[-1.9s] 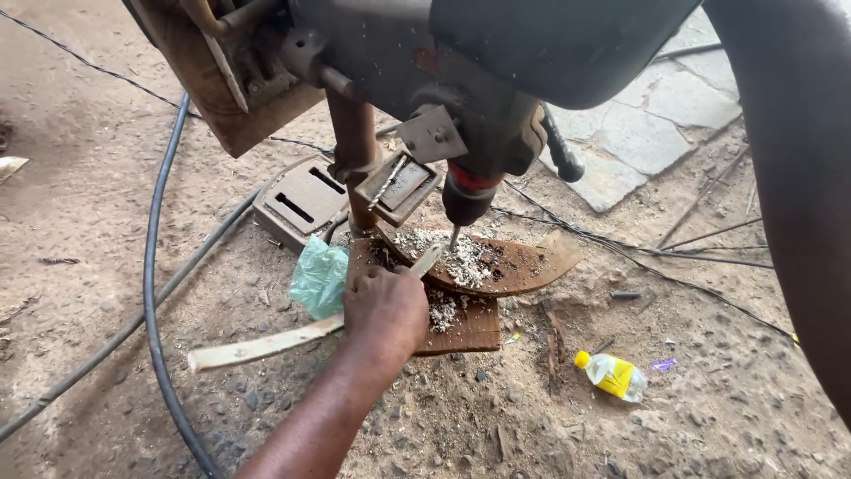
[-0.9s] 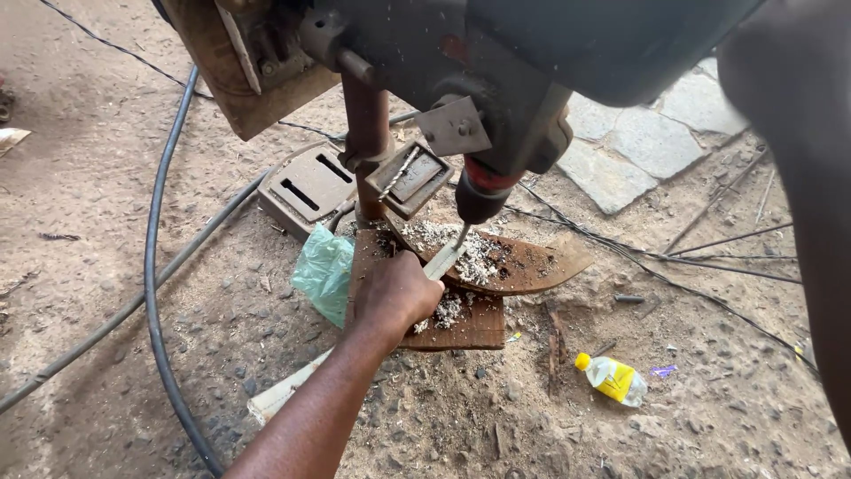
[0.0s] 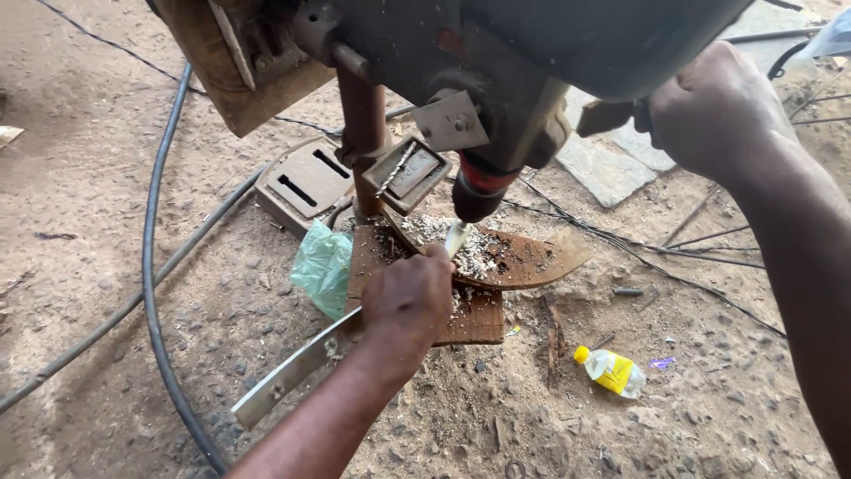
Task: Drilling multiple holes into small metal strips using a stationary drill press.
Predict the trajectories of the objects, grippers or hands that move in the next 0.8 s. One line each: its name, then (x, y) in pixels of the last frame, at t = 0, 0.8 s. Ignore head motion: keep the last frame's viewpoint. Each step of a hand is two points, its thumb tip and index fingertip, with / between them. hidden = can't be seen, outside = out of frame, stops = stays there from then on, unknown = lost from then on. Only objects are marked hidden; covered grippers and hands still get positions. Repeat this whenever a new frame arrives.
black drill press feed handle: (622, 114) (662, 100)
right hand: (653, 74)/(648, 125) (767, 14)/(775, 45)

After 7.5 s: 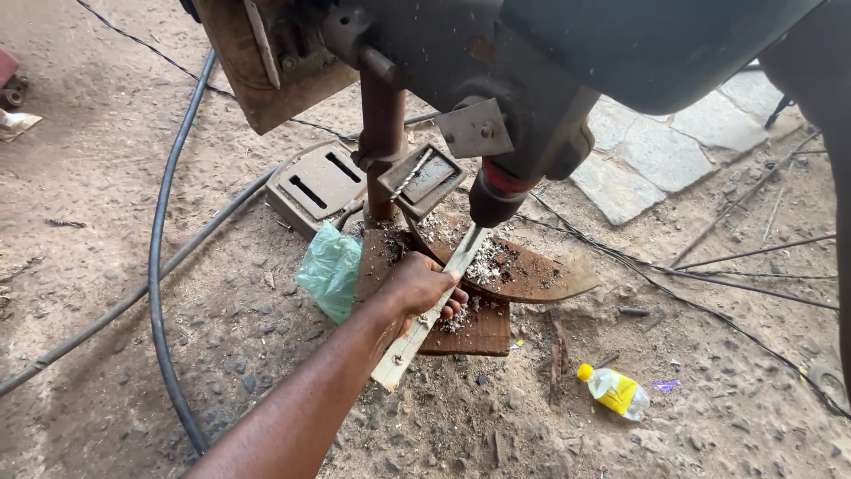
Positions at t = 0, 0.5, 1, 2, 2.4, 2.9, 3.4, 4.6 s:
long pale metal strip: (429, 309) (434, 310) (429, 305) (430, 314) (412, 301) (412, 301) (466, 242) (412, 305)
left hand: (457, 275)/(459, 288) (452, 281)/(457, 294) (448, 282)/(457, 295) (462, 268)/(461, 277) (447, 270)/(435, 245) (441, 274)/(435, 254) (466, 264)/(461, 277) (449, 273)/(435, 268)

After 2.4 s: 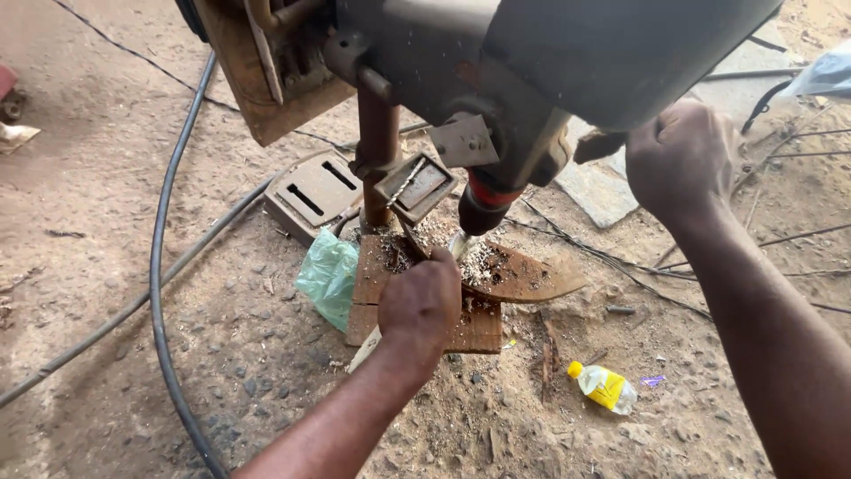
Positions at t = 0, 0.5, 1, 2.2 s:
long pale metal strip: (406, 306) (405, 306) (458, 247) (406, 310)
left hand: (439, 275)/(428, 251) (434, 278)/(427, 259) (458, 269)/(453, 282) (441, 278)/(428, 273)

